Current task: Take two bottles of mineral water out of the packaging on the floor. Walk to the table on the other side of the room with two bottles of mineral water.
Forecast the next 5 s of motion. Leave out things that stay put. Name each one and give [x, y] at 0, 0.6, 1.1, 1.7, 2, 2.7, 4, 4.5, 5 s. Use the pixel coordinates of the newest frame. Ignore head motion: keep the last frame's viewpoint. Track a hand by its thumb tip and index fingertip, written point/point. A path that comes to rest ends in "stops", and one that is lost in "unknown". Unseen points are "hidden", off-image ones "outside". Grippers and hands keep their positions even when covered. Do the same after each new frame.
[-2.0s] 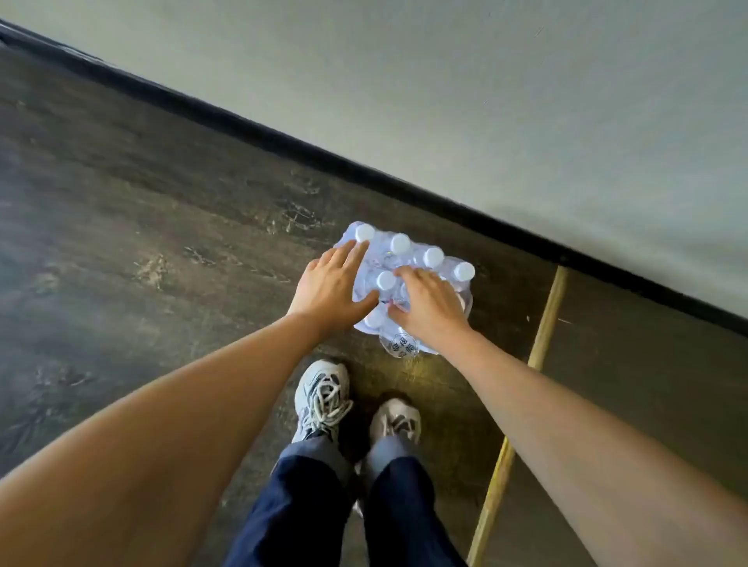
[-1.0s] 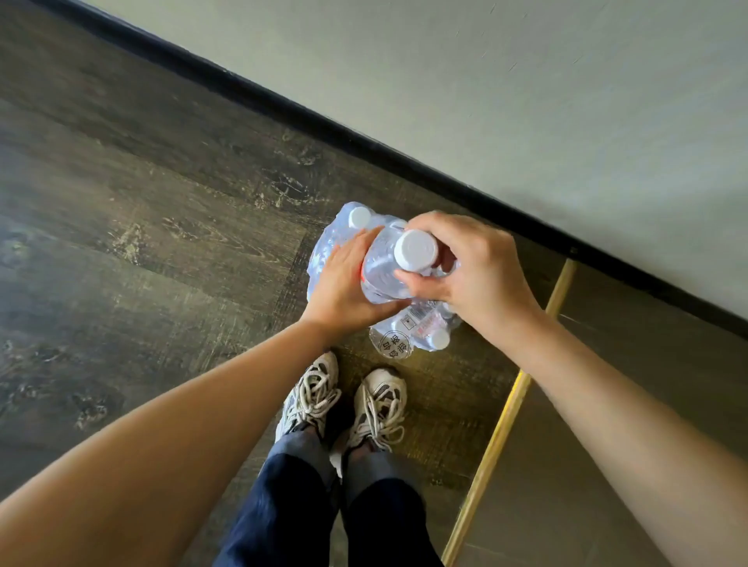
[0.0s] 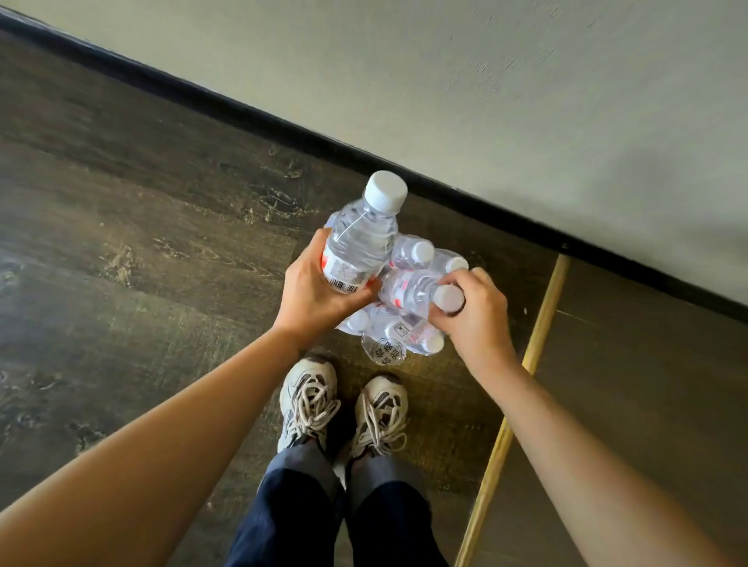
clear water bottle with white cap and red label: [356, 249] [441, 258] [424, 253] [329, 187] hidden hidden hidden hidden hidden
clear water bottle with white cap and red label: [414, 292] [500, 306] [477, 316] [439, 231] hidden hidden hidden hidden hidden
left hand: [380, 282]/[352, 234] [465, 297]/[438, 243] [449, 292]/[423, 249] [373, 216]/[336, 176] unknown
right hand: [428, 308]/[441, 287] [501, 327]/[525, 295] [438, 334]/[481, 277] [396, 271]/[423, 218] unknown

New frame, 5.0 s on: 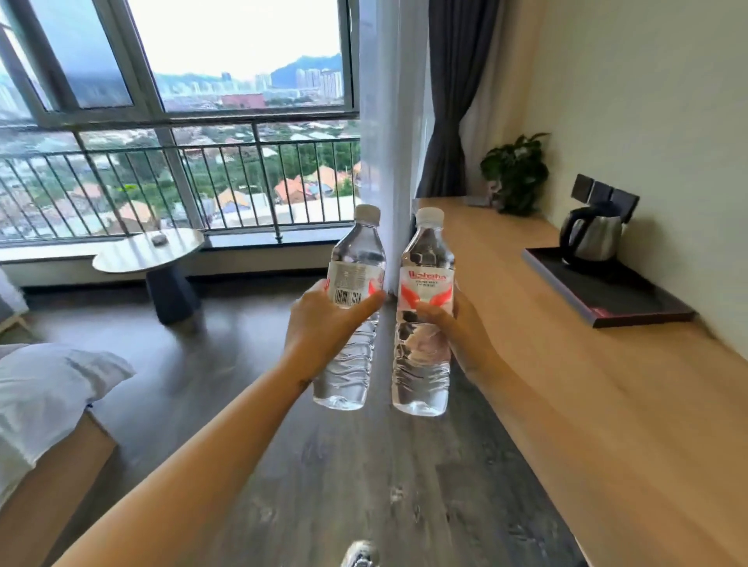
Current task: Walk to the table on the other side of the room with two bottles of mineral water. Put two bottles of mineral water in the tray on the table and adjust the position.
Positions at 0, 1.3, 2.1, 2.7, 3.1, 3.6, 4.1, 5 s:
clear water bottle with white cap and red label: [351, 310] [629, 232] [658, 261] [650, 245] [650, 248] [646, 243] [647, 246] [653, 248]
clear water bottle with white cap and red label: [424, 313] [647, 246] [681, 277] [669, 254] [669, 257] [665, 254] [663, 253] [671, 258]
left hand: [386, 291]/[367, 288] [642, 231]/[643, 233] [661, 270]/[666, 258] [679, 234]/[684, 224] [680, 232]/[687, 230] [672, 231]/[687, 229] [674, 233]/[683, 230] [686, 231]/[692, 230]
right hand: [410, 303]/[411, 280] [635, 243]/[667, 238] [657, 277]/[696, 276] [687, 242]/[706, 237] [685, 242]/[709, 241] [682, 237]/[704, 239] [676, 239]/[695, 236] [693, 247]/[704, 242]

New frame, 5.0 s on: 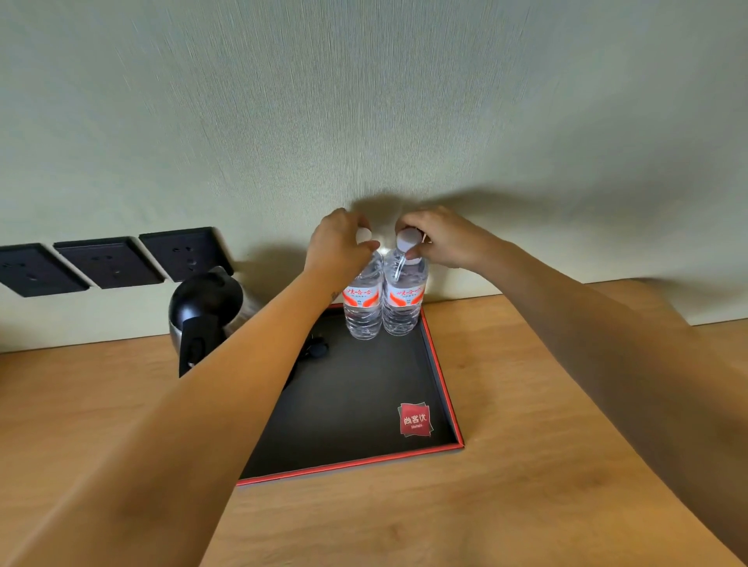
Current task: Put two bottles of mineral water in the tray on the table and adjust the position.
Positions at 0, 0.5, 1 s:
left hand: [373, 241]/[364, 229] [372, 260]/[367, 242] [371, 255]/[366, 240]

